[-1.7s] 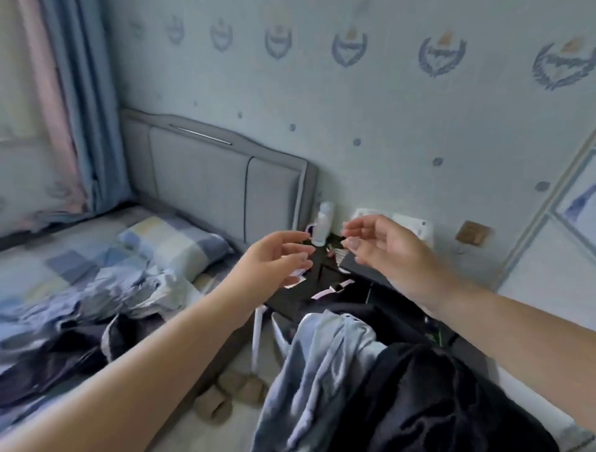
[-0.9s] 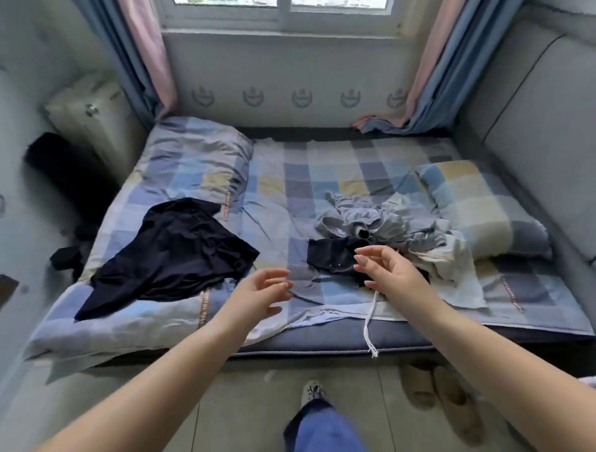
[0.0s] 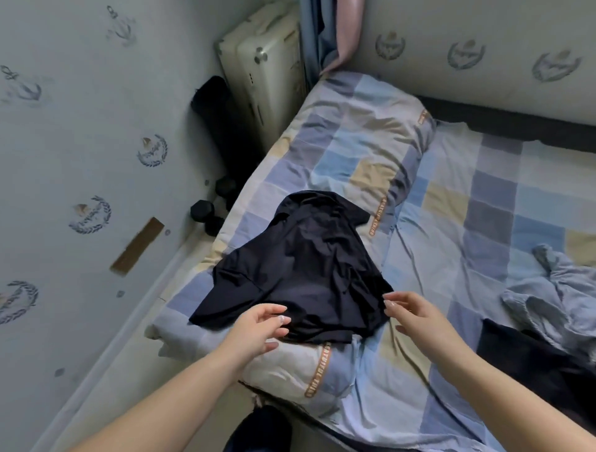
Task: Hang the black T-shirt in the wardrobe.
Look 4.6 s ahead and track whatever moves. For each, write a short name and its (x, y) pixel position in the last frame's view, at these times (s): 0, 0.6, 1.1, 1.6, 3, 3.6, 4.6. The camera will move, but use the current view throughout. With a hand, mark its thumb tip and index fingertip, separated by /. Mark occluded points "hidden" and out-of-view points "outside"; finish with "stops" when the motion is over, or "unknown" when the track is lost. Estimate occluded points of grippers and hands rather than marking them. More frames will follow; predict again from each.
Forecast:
black T-shirt: (300, 268) (300, 268) (289, 266) (279, 275) (410, 367) outside hidden
left hand: (282, 316)/(287, 309) (243, 239)/(246, 235) (256, 248)/(262, 237) (251, 241)/(252, 235) unknown
right hand: (385, 301)/(381, 299) (274, 227)/(275, 224) (267, 238)/(260, 226) (265, 237)/(269, 236) outside unknown

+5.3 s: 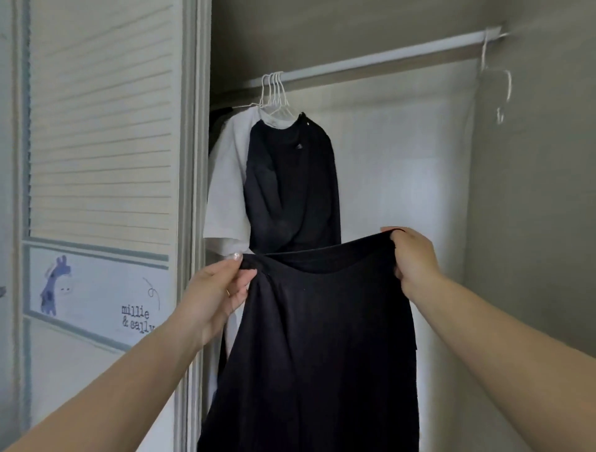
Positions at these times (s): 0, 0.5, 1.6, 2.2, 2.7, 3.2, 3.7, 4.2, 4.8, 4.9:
black T-shirt: (321, 359) (358, 275) (350, 205) (339, 203) (313, 230) (304, 247) (308, 245) (330, 235) (330, 256) (332, 261)
white wire hanger: (489, 84) (489, 84) (474, 99) (435, 86) (386, 160) (368, 182) (370, 192) (368, 200) (360, 203) (359, 204)
left hand: (240, 257)/(251, 266) (295, 194)/(303, 201) (351, 150)/(352, 142) (341, 162)/(345, 158) (305, 220)/(315, 212) (308, 246)/(307, 240) (314, 230)/(318, 218) (349, 194)/(347, 196) (350, 178)/(351, 192) (353, 177)/(350, 194)
right hand: (392, 239)/(378, 225) (400, 195)/(389, 193) (498, 96)/(503, 92) (477, 79)/(470, 95) (471, 122)/(461, 131) (448, 155)/(440, 165) (447, 160)/(440, 169) (439, 177)/(432, 186) (430, 188)/(423, 195) (429, 190)/(422, 197)

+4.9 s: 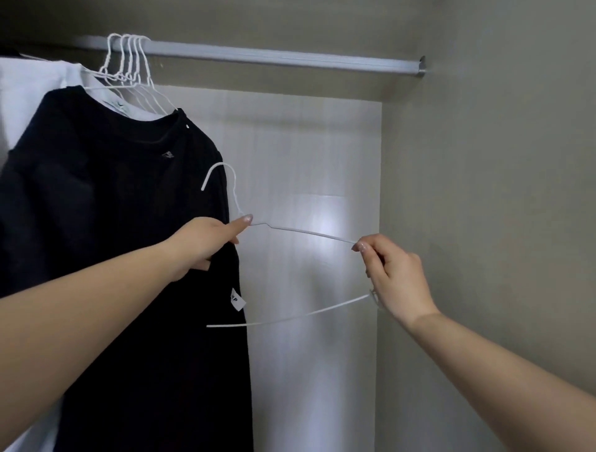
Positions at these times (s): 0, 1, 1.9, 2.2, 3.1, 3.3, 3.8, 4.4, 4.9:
black T-shirt: (200, 368) outside outside outside outside outside outside (299, 437) (229, 308)
white wire hanger: (256, 261) (266, 261) (214, 310) (199, 298) (209, 329) (230, 326) (259, 302) (265, 257) (247, 148)
left hand: (248, 213)/(242, 241) (234, 221)/(231, 256) (179, 298)/(182, 319) (157, 301)/(168, 309) (211, 315)/(199, 341) (233, 312)/(218, 336) (204, 322)/(172, 322) (242, 284)/(232, 269) (214, 158)/(241, 167)
right hand: (363, 245)/(355, 254) outside/(238, 436) (313, 375)/(315, 365) (297, 395)/(312, 377) (297, 372)/(311, 365) (295, 369)/(295, 360) (332, 351)/(327, 348) (315, 307)/(296, 301) (206, 152)/(207, 166)

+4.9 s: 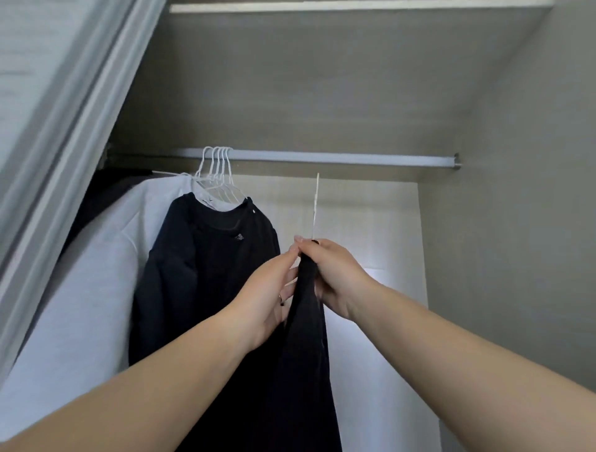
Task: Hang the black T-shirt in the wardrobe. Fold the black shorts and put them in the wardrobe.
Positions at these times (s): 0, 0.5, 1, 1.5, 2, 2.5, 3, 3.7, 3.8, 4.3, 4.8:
black T-shirt: (303, 377) (245, 281) (221, 270) (213, 292) (252, 404) hidden hidden hidden hidden hidden hidden
white wire hanger: (314, 228) (258, 173) (234, 170) (231, 177) (231, 177) hidden hidden hidden hidden hidden hidden
left hand: (300, 245)/(318, 250) (235, 204)/(230, 181) (201, 210)/(194, 183) (188, 227)/(173, 198) outside unknown
right hand: (291, 238)/(291, 249) (223, 173)/(228, 185) (201, 178)/(201, 183) (193, 200)/(196, 198) (70, 395)/(57, 365) unknown

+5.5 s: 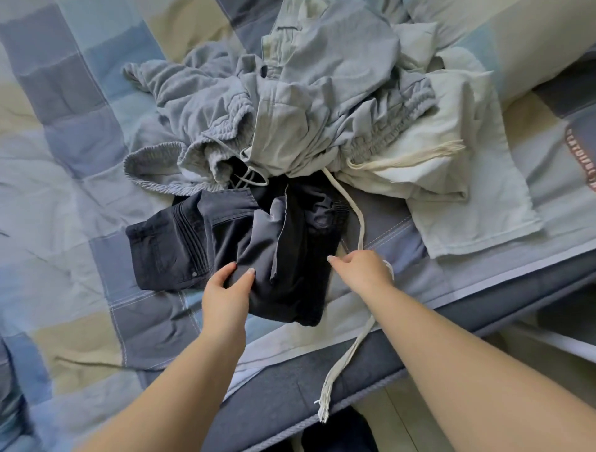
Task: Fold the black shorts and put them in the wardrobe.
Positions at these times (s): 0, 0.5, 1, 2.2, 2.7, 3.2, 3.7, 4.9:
black cargo shorts: (247, 247) (244, 252) (106, 353) hidden hidden hidden hidden (149, 318)
white drawstring: (380, 294) (348, 204) stops
left hand: (252, 267)/(235, 259) (287, 368)/(303, 315) unknown
right hand: (329, 254)/(343, 262) (292, 281)/(284, 281) (133, 384)/(30, 356) unknown

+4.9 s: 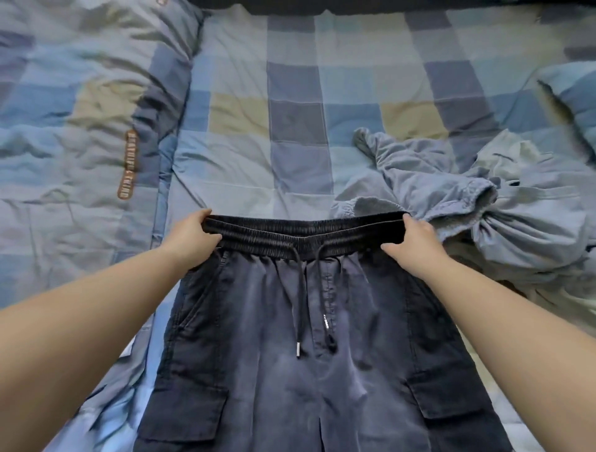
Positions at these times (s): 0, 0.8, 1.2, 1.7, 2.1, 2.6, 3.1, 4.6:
black cargo shorts: (312, 345) (300, 351) (289, 371) (373, 398) (401, 379) (404, 372) (404, 384) (403, 321)
left hand: (219, 229)/(209, 205) (170, 386)/(163, 358) outside/(176, 442) outside/(361, 435) outside/(479, 408) outside/(471, 421) outside (300, 310)/(309, 308)
right hand: (382, 241)/(402, 217) (181, 331)/(174, 317) (202, 320)/(193, 311) (304, 298)/(303, 310) (445, 323)/(436, 298) (482, 425)/(476, 408) outside (460, 285)/(452, 275)

